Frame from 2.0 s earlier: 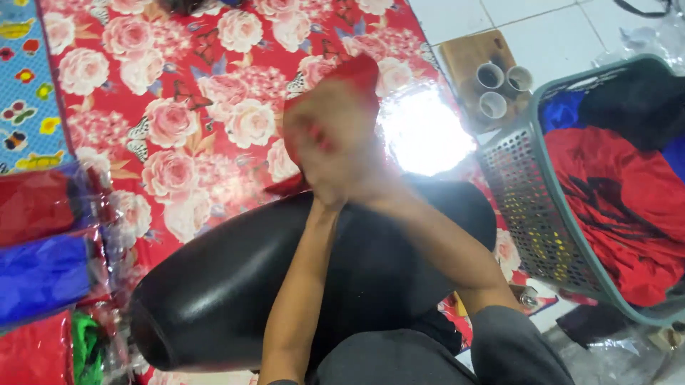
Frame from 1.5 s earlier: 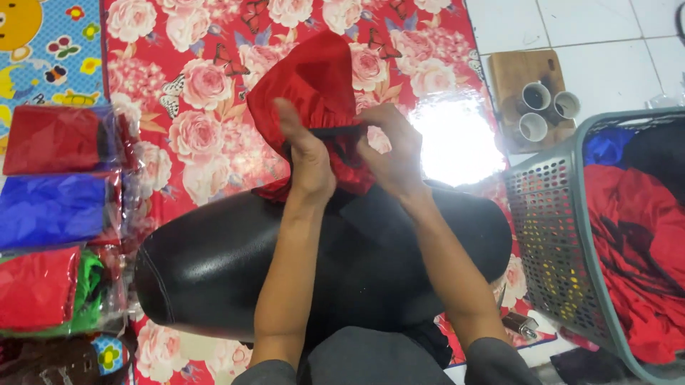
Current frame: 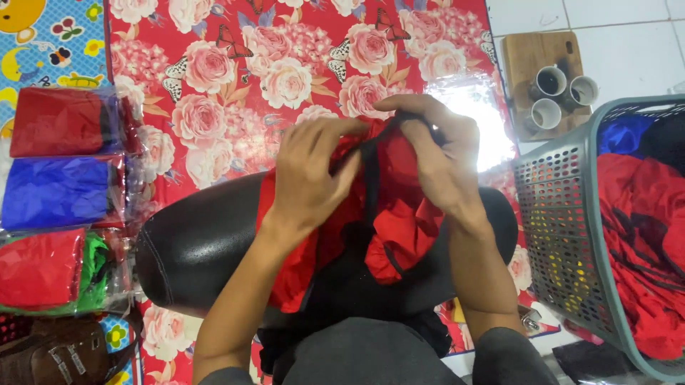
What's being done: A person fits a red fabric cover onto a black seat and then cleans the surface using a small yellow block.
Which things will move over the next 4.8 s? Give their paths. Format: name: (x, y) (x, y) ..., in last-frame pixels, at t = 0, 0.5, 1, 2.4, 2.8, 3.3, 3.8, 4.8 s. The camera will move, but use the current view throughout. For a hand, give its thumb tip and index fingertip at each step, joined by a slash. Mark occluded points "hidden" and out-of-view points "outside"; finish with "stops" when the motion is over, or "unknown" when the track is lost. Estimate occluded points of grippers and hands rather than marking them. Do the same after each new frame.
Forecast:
red fabric cover with black trim: (369, 203) (344, 193) (343, 185) (329, 179) (335, 175) (341, 162) (348, 173) (342, 158)
left hand: (355, 154)/(357, 125) (342, 124)/(339, 110) (348, 144)/(341, 116) (328, 112)/(324, 137) (336, 130)/(336, 113) (327, 94)/(331, 106) (347, 128)/(341, 103) (315, 101)/(318, 88)
right hand: (407, 127)/(385, 106) (353, 126)/(340, 104) (341, 134)/(349, 118) (351, 145)/(352, 141) (352, 132)/(354, 122) (373, 105)/(371, 114) (366, 123)/(374, 114) (394, 124)/(394, 118)

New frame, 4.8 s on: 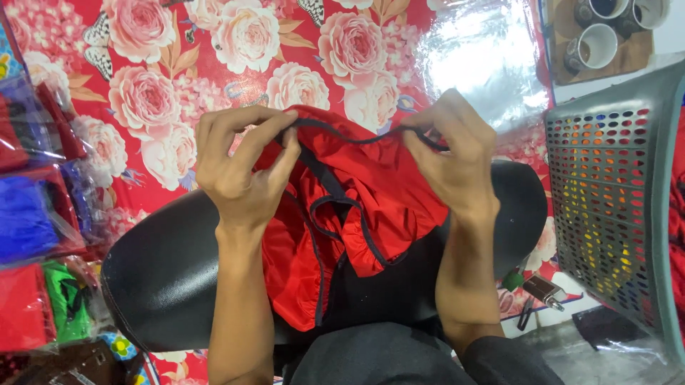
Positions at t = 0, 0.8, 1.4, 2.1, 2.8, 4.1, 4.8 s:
red fabric cover with black trim: (337, 198) (364, 185) (353, 193) (347, 192) (350, 183) (357, 173) (346, 185)
left hand: (289, 125)/(288, 114) (267, 142)/(278, 157) (295, 121)/(298, 118) (274, 134)/(282, 156) (271, 104)/(290, 91) (268, 115)/(287, 108) (317, 133)/(317, 106)
right hand: (402, 131)/(402, 126) (505, 120)/(496, 128) (438, 101)/(443, 98) (426, 117)/(419, 141) (415, 100)/(401, 95) (449, 111)/(439, 122) (396, 106)/(399, 105)

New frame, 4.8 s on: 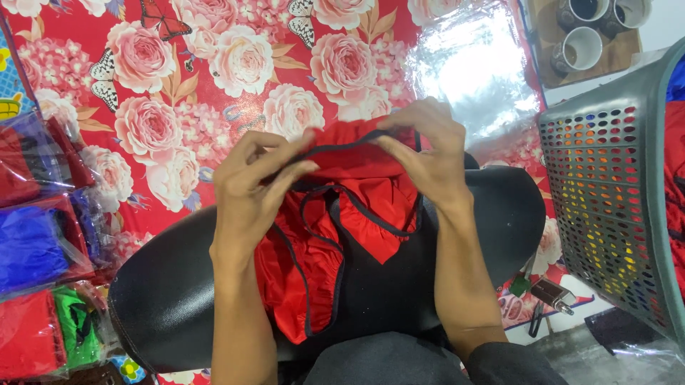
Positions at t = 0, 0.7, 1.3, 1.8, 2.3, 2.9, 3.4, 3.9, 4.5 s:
red fabric cover with black trim: (337, 203) (333, 209) (336, 209) (343, 193) (313, 218) (317, 236) (327, 236) (326, 237) (330, 226)
left hand: (306, 154)/(302, 130) (284, 140)/(288, 166) (312, 164)/(315, 154) (303, 166)/(303, 149) (291, 158)/(291, 166) (237, 174)/(245, 185) (218, 179)/(230, 189) (292, 179)/(293, 179) (263, 157)/(269, 178)
right hand: (382, 123)/(385, 122) (399, 128)/(396, 154) (371, 158)/(363, 148) (401, 127)/(399, 145) (329, 173)/(344, 159) (431, 146)/(422, 148) (483, 148)/(468, 165) (388, 180)/(385, 168) (419, 143)/(418, 162)

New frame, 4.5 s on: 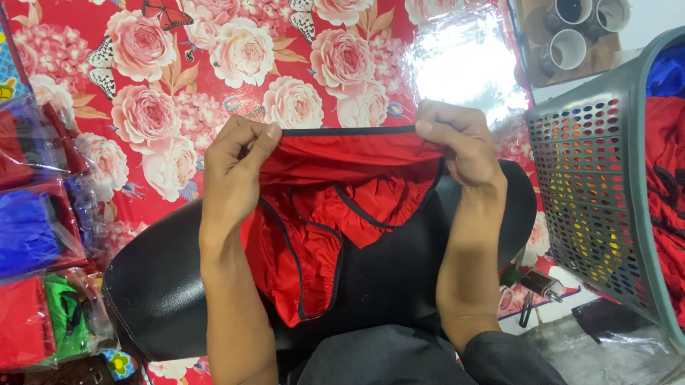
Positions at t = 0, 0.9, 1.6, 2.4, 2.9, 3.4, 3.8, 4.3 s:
red fabric cover with black trim: (337, 198) (340, 172) (319, 181) (334, 167) (329, 179) (335, 155) (341, 144) (337, 125)
left hand: (276, 125)/(280, 148) (287, 133)/(299, 102) (268, 115)/(284, 122) (234, 119)/(247, 124) (282, 122)/(286, 117) (282, 137)/(284, 155) (271, 126)/(278, 148) (260, 120)/(283, 108)
right hand: (423, 120)/(422, 139) (422, 119)/(420, 130) (372, 125)/(367, 125) (456, 120)/(440, 125) (405, 107)/(406, 112) (414, 123)/(409, 142) (424, 114)/(406, 121) (399, 116)/(394, 123)

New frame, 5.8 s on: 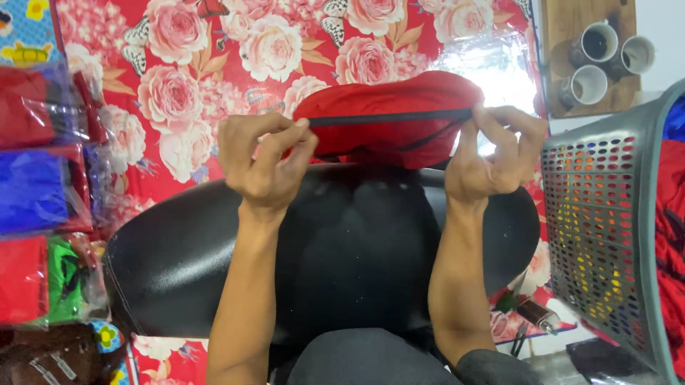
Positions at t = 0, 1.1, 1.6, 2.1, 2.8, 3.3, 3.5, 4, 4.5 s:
red fabric cover with black trim: (385, 120) (337, 147) (333, 138) (362, 133) (359, 130) (368, 138) (373, 131) (347, 125) (344, 132)
left hand: (290, 112)/(304, 128) (307, 133)/(311, 143) (267, 118)/(272, 131) (313, 121)/(324, 113) (262, 116)/(277, 116) (360, 156)/(350, 127) (349, 137)/(365, 137) (321, 136)/(328, 136) (260, 121)/(272, 121)
right hand: (487, 101)/(474, 105) (385, 150)/(385, 158) (395, 136)/(396, 147) (387, 151)/(385, 135) (450, 139)/(439, 147) (405, 132)/(405, 128) (378, 139)/(386, 135) (335, 155)/(358, 129) (418, 123)/(405, 126)

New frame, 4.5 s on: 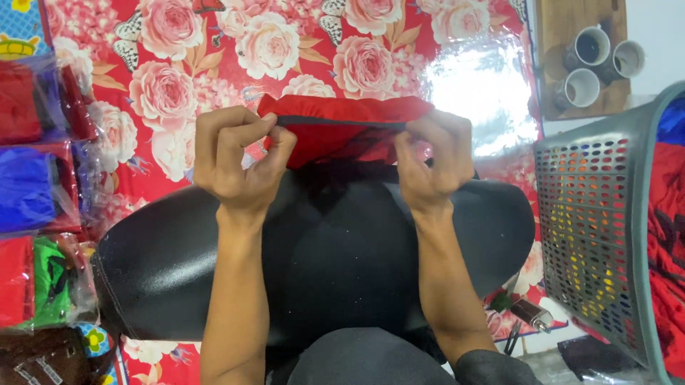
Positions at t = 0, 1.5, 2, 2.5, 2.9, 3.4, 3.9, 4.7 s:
red fabric cover with black trim: (342, 128) (346, 145) (352, 142) (353, 132) (364, 133) (373, 124) (353, 117) (329, 119)
left hand: (258, 117)/(269, 117) (280, 132)/(298, 143) (272, 126)/(289, 132) (295, 110)/(305, 108) (337, 164)/(319, 122) (331, 128)/(347, 130) (321, 127)/(329, 130) (250, 112)/(237, 110)
right hand: (416, 118)/(403, 121) (406, 137)/(401, 150) (419, 126)/(413, 138) (415, 121)/(412, 115) (427, 141)/(428, 149) (350, 151)/(373, 142) (344, 156)/(361, 155) (380, 135)/(386, 126)

